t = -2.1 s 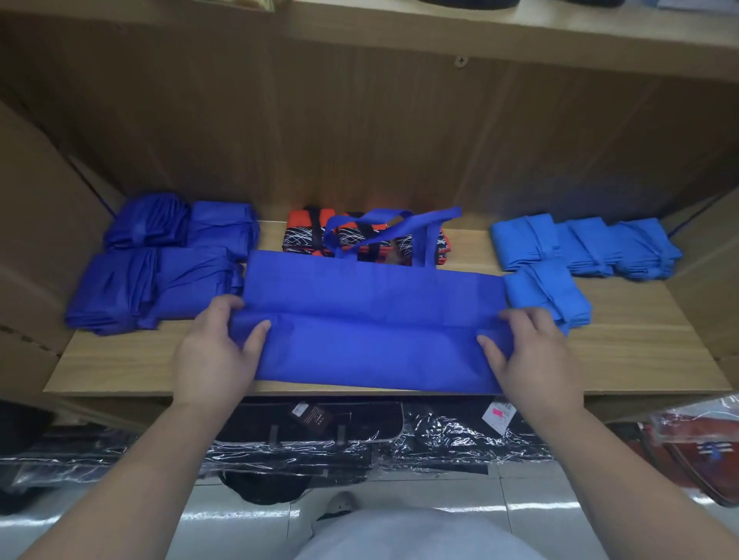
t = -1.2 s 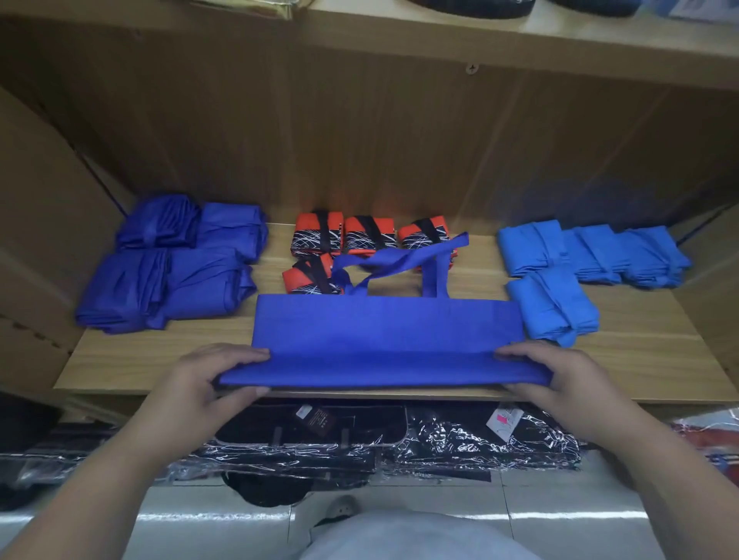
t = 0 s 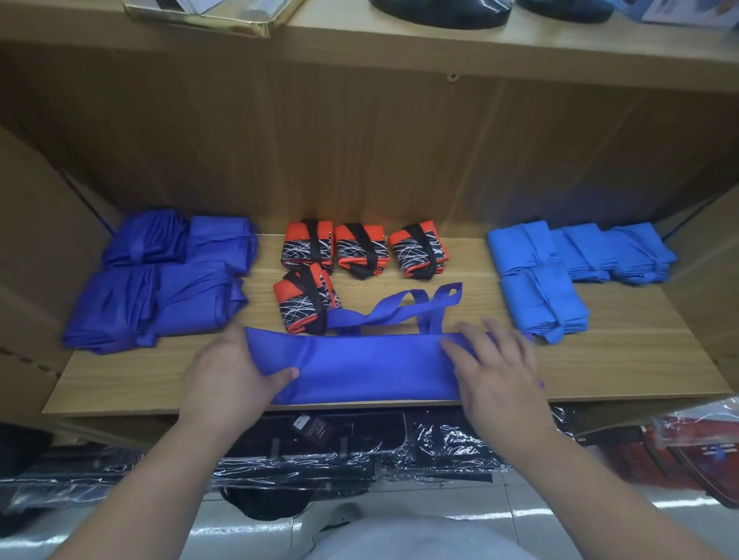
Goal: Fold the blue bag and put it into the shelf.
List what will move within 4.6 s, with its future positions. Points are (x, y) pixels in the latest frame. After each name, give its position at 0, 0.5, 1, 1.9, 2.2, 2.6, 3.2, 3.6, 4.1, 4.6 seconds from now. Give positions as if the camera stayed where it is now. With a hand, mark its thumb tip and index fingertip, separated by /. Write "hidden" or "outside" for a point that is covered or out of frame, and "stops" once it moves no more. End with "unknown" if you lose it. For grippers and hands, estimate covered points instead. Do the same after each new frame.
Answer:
dark blue fabric tote bag: (375, 368) (374, 363) (371, 360) (465, 356) (457, 358) (456, 365) (454, 357) (470, 352) (455, 361) (466, 365)
left hand: (296, 368)/(245, 351) (277, 356)/(239, 320) (253, 329)/(258, 338) (439, 341)/(429, 326) (489, 376)/(478, 356) (523, 403)/(477, 370) (493, 419)/(485, 386) (507, 397)/(488, 384) (464, 375)/(414, 315) (501, 389)/(424, 316)
right hand: (463, 373)/(449, 348) (389, 413)/(375, 360) (396, 437)/(371, 373) (492, 383)/(479, 357) (520, 401)/(505, 339) (524, 391)/(520, 331) (510, 406)/(506, 380) (519, 419)/(480, 376) (482, 406)/(461, 382) (500, 420)/(478, 380)

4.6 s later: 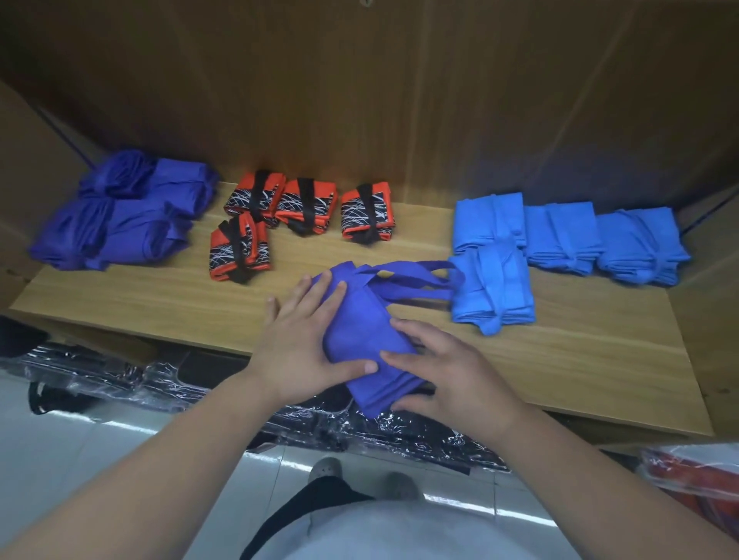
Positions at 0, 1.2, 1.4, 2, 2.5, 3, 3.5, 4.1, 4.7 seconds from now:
dark blue fabric tote bag: (365, 337) (358, 338) (353, 336) (345, 336) (345, 326) (351, 329) (351, 340) (331, 316) (304, 295)
left hand: (374, 365)/(343, 280) (353, 405)/(358, 342) (343, 367)/(357, 356) (323, 330)/(334, 315) (339, 302)/(326, 310) (340, 296)/(342, 292) (346, 318)/(338, 296) (317, 306)/(325, 256) (300, 263)/(296, 251)
right hand: (388, 400)/(381, 356) (365, 375)/(376, 348) (355, 387)/(371, 334) (352, 322)/(370, 320) (354, 319)/(366, 281) (354, 313)/(365, 293) (358, 320)/(365, 310) (343, 295)/(346, 263) (356, 337)/(363, 291)

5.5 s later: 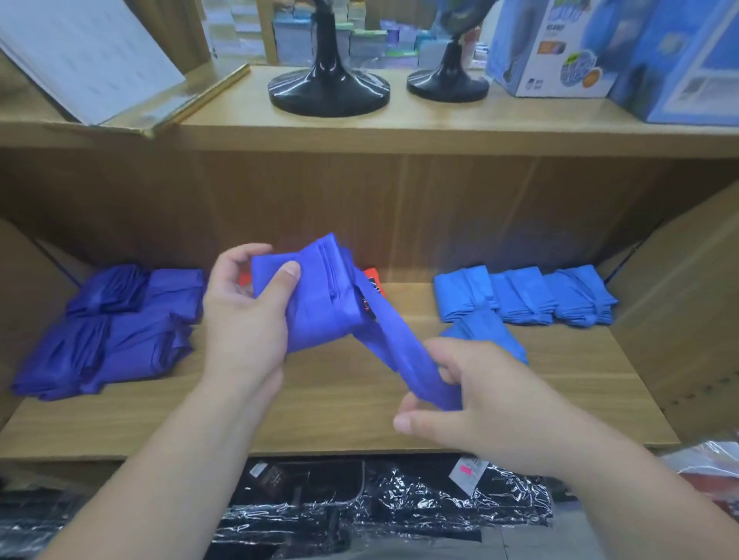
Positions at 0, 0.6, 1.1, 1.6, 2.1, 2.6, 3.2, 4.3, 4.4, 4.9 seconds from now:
dark blue fabric tote bag: (314, 294) (339, 354) (342, 368) (352, 372) (352, 355) (348, 364) (357, 379) (351, 409) (353, 402) (353, 384)
left hand: (292, 260)/(273, 246) (323, 316)/(308, 289) (338, 339)/(329, 306) (350, 338)/(344, 295) (346, 330)/(334, 297) (357, 329)/(337, 326) (370, 345)/(344, 335) (362, 380)/(326, 370) (362, 373)/(329, 368) (361, 350)/(331, 346)
right hand: (390, 421)/(407, 390) (445, 289)/(394, 259) (410, 319)/(400, 272) (389, 365)/(377, 317) (370, 336)/(367, 301) (363, 368)/(358, 319) (374, 374)/(360, 320) (406, 354)/(394, 386) (400, 348)/(398, 373) (406, 332)/(392, 348)

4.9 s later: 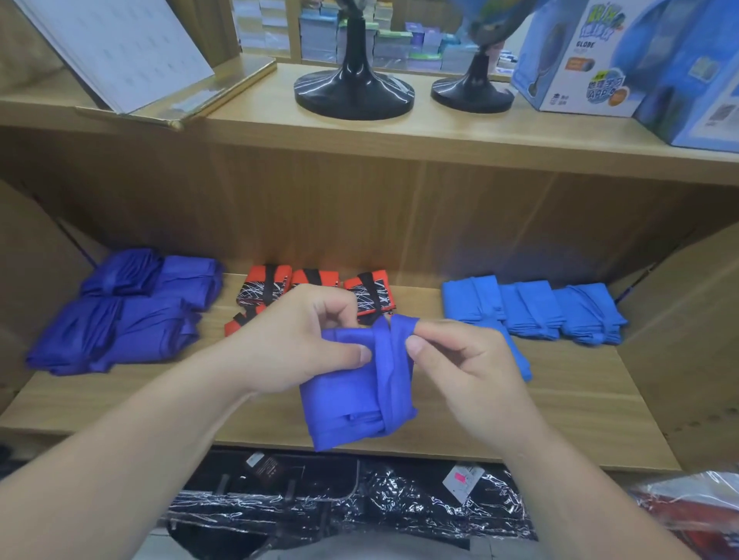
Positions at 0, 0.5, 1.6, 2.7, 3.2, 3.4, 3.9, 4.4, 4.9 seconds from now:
dark blue fabric tote bag: (357, 386) (347, 369) (357, 396) (389, 373) (318, 390) (246, 393) (82, 401) (40, 399) (55, 386)
left hand: (367, 352)/(338, 346) (361, 339)/(330, 329) (371, 362)/(360, 328) (368, 337)/(363, 334) (309, 362)/(308, 360) (229, 364)/(229, 376) (59, 396)/(56, 393) (26, 435)/(32, 404) (50, 422)/(56, 389)
right hand: (413, 338)/(398, 353) (386, 324)/(367, 318) (368, 346)/(394, 342) (406, 312)/(403, 308) (322, 364)/(325, 317) (257, 395)/(264, 358) (110, 388)/(136, 343) (70, 397)/(85, 360) (117, 370)/(137, 336)

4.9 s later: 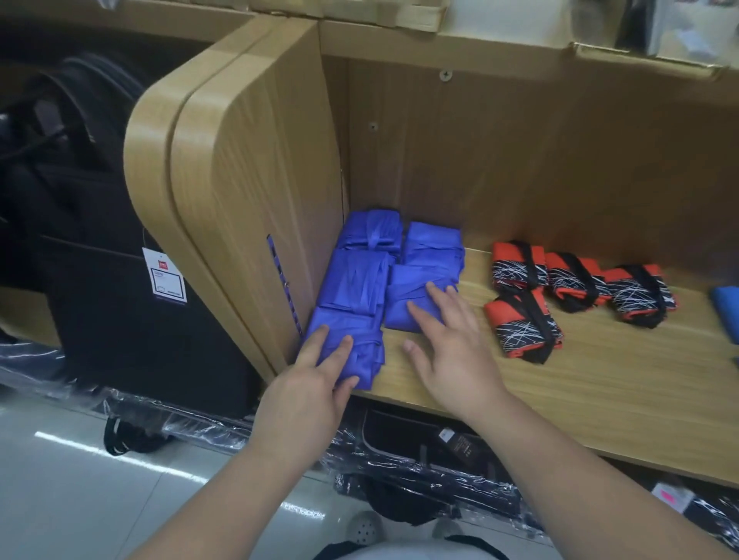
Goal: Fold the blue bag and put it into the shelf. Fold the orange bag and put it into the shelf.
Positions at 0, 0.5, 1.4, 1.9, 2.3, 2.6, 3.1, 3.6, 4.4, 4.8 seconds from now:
left hand: (351, 382)/(344, 349) (357, 387)/(338, 355) (705, 494)/(689, 434) outside outside outside outside outside outside outside
right hand: (406, 339)/(413, 306) (411, 344)/(414, 308) outside outside outside outside outside outside outside outside

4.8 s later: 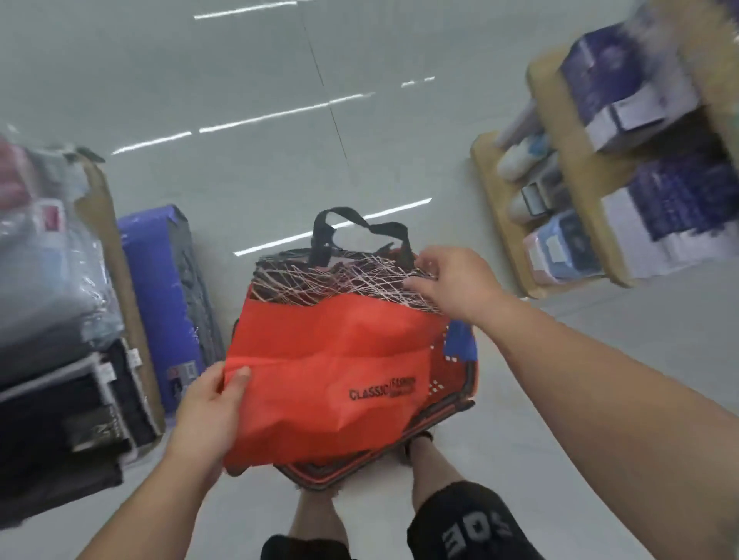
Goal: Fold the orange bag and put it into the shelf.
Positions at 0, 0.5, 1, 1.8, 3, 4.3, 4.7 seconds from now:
orange tote bag with black handles: (335, 364) (135, 513) outside hidden hidden hidden hidden
left hand: (246, 367)/(258, 370) outside outside unknown
right hand: (402, 281)/(413, 272) (413, 253)/(421, 251) (434, 433)/(413, 423) unknown

